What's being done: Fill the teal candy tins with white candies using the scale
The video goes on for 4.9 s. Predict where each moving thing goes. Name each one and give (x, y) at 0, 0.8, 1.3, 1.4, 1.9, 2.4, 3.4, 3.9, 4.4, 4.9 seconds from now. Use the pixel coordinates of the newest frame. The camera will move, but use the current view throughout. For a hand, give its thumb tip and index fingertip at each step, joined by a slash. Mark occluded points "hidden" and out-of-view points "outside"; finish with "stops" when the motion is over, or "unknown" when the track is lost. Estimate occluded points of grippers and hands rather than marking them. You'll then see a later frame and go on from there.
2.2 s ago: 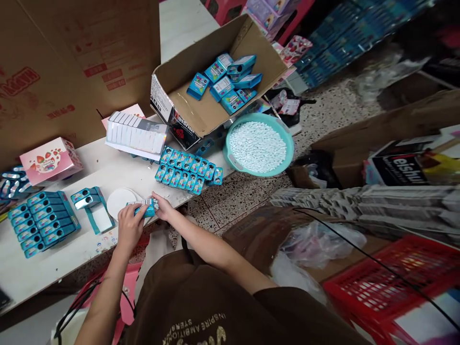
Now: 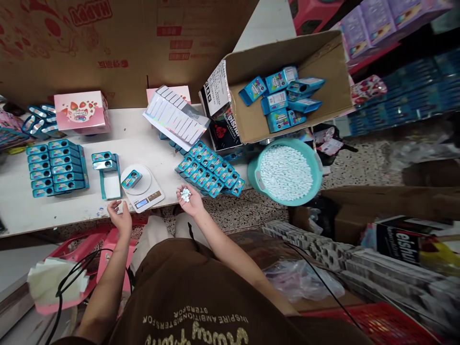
handful of white candies: (185, 195) (177, 200) (180, 202) (181, 201) (181, 202) (175, 201) (184, 202) (210, 212) (210, 203) (194, 208)
left hand: (124, 203)/(117, 202) (177, 211)/(174, 207) (180, 212)/(180, 209) (181, 212)/(180, 209) (130, 178)/(129, 177) (164, 209)/(162, 206) (181, 211)/(182, 209) (183, 189)/(183, 187) (213, 216)/(216, 211) (133, 184)/(125, 177)
right hand: (186, 185)/(184, 185) (177, 189)/(176, 191) (180, 192)/(179, 193) (181, 191)/(180, 192) (182, 192)/(180, 191) (176, 192)/(175, 191) (185, 191)/(186, 197) (210, 200)/(210, 206) (204, 194)/(209, 200) (188, 196)/(194, 205)

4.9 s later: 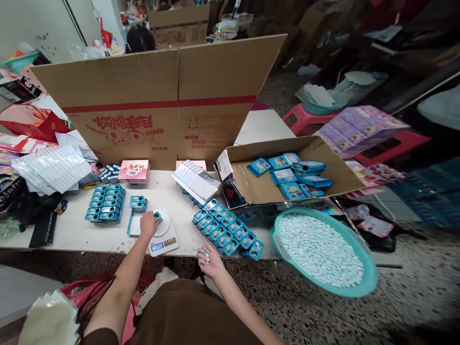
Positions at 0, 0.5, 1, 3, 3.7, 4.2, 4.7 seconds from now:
teal candy tin: (157, 218) (134, 213) (138, 209) stops
teal candy tin: hidden hidden hidden (193, 209) (157, 218) stops
handful of white candies: (206, 255) (195, 252) (199, 253) (248, 257) (221, 265) (207, 258) (202, 257)
left hand: (158, 220)/(154, 213) (129, 217)/(136, 210) (136, 213)/(141, 207) (195, 214)/(191, 210) (158, 214)/(157, 213) (138, 227)/(137, 225) (139, 230)/(139, 228)
right hand: (202, 241)/(207, 251) (192, 238)/(195, 247) (197, 240)/(200, 248) (241, 239)/(239, 245) (218, 249)/(221, 259) (205, 244)/(207, 253) (200, 244)/(201, 250)

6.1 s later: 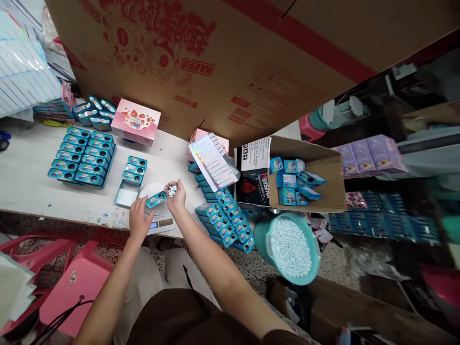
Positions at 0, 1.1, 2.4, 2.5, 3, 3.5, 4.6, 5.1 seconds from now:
left hand: (154, 209)/(149, 196) (153, 209)/(151, 197) (154, 207)/(150, 197) (154, 208)/(148, 196) (139, 219)/(128, 206) (140, 210)/(138, 206) (155, 199)/(153, 197) (158, 196)/(158, 195)
right hand: (179, 178)/(173, 184) (176, 178)/(167, 184) (168, 188)/(156, 188) (165, 188)/(156, 186) (173, 193)/(171, 188) (201, 218)/(195, 215) (164, 192)/(162, 189) (166, 189)/(163, 190)

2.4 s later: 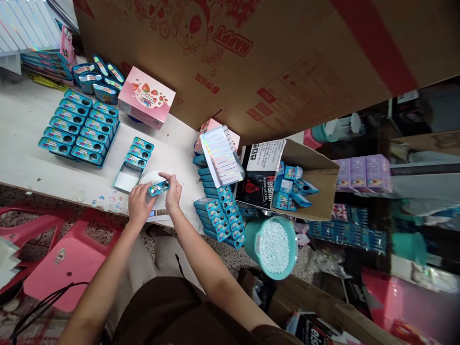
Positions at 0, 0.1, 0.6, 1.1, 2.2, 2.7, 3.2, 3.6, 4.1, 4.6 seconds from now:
teal candy tin: (158, 188) (157, 187) (159, 186) (159, 186) (159, 181) (162, 180) (160, 182) (160, 182) (160, 182) (161, 178)
left hand: (156, 195)/(152, 183) (155, 195)/(150, 183) (139, 205)/(128, 190) (143, 196)/(140, 191) (158, 186)/(156, 184) (163, 183)/(161, 182) (170, 230)/(167, 226) (193, 259)/(194, 253) (166, 213)/(158, 202) (168, 183)/(151, 170)
right hand: (174, 176)/(160, 174) (171, 176)/(160, 172) (179, 182)/(176, 176) (203, 211)/(196, 207) (168, 180)/(166, 177) (171, 177)/(167, 178) (193, 224)/(194, 224) (184, 233)/(186, 240) (203, 231)/(204, 235) (321, 254)/(310, 250)

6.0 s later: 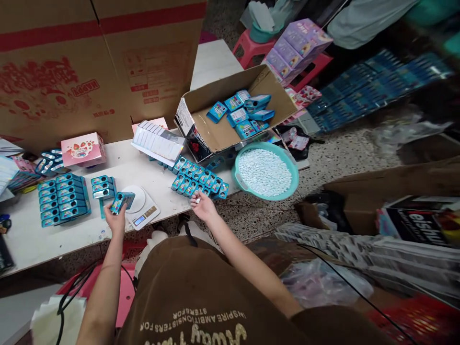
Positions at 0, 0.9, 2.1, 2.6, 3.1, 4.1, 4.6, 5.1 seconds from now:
teal candy tin: (122, 202) (127, 200) (127, 200) (152, 209) (148, 209) hidden (130, 199) (130, 199)
few white candies: (197, 200) (205, 218) (205, 223) (167, 205) hidden (184, 217) (183, 216) (179, 216)
left hand: (126, 205)/(114, 204) (126, 218)/(110, 209) (131, 204)/(123, 197) (142, 216)/(147, 204) (144, 219)/(152, 208) unknown
right hand: (198, 191)/(198, 195) (205, 209)/(207, 212) (204, 214)/(205, 216) (170, 198)/(168, 199) (165, 194)/(163, 195) (185, 204)/(188, 213) (183, 208)/(183, 211) (179, 209)/(179, 212)

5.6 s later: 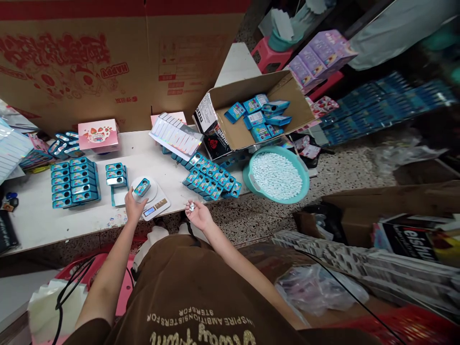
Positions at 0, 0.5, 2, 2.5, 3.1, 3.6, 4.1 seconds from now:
teal candy tin: (142, 189) (165, 190) (143, 188) (143, 188) (141, 193) stops
few white candies: (191, 206) (185, 195) (186, 196) hidden hidden hidden hidden
left hand: (146, 198)/(133, 188) (156, 196)/(164, 185) (141, 202)/(127, 193) (132, 219)/(122, 215) (130, 228)/(123, 225) stops
right hand: (193, 201)/(191, 200) (187, 190)/(186, 190) (182, 190)/(182, 190) (155, 181)/(156, 184) (146, 187)/(144, 186) (146, 190)/(143, 187) (154, 185)/(155, 183)

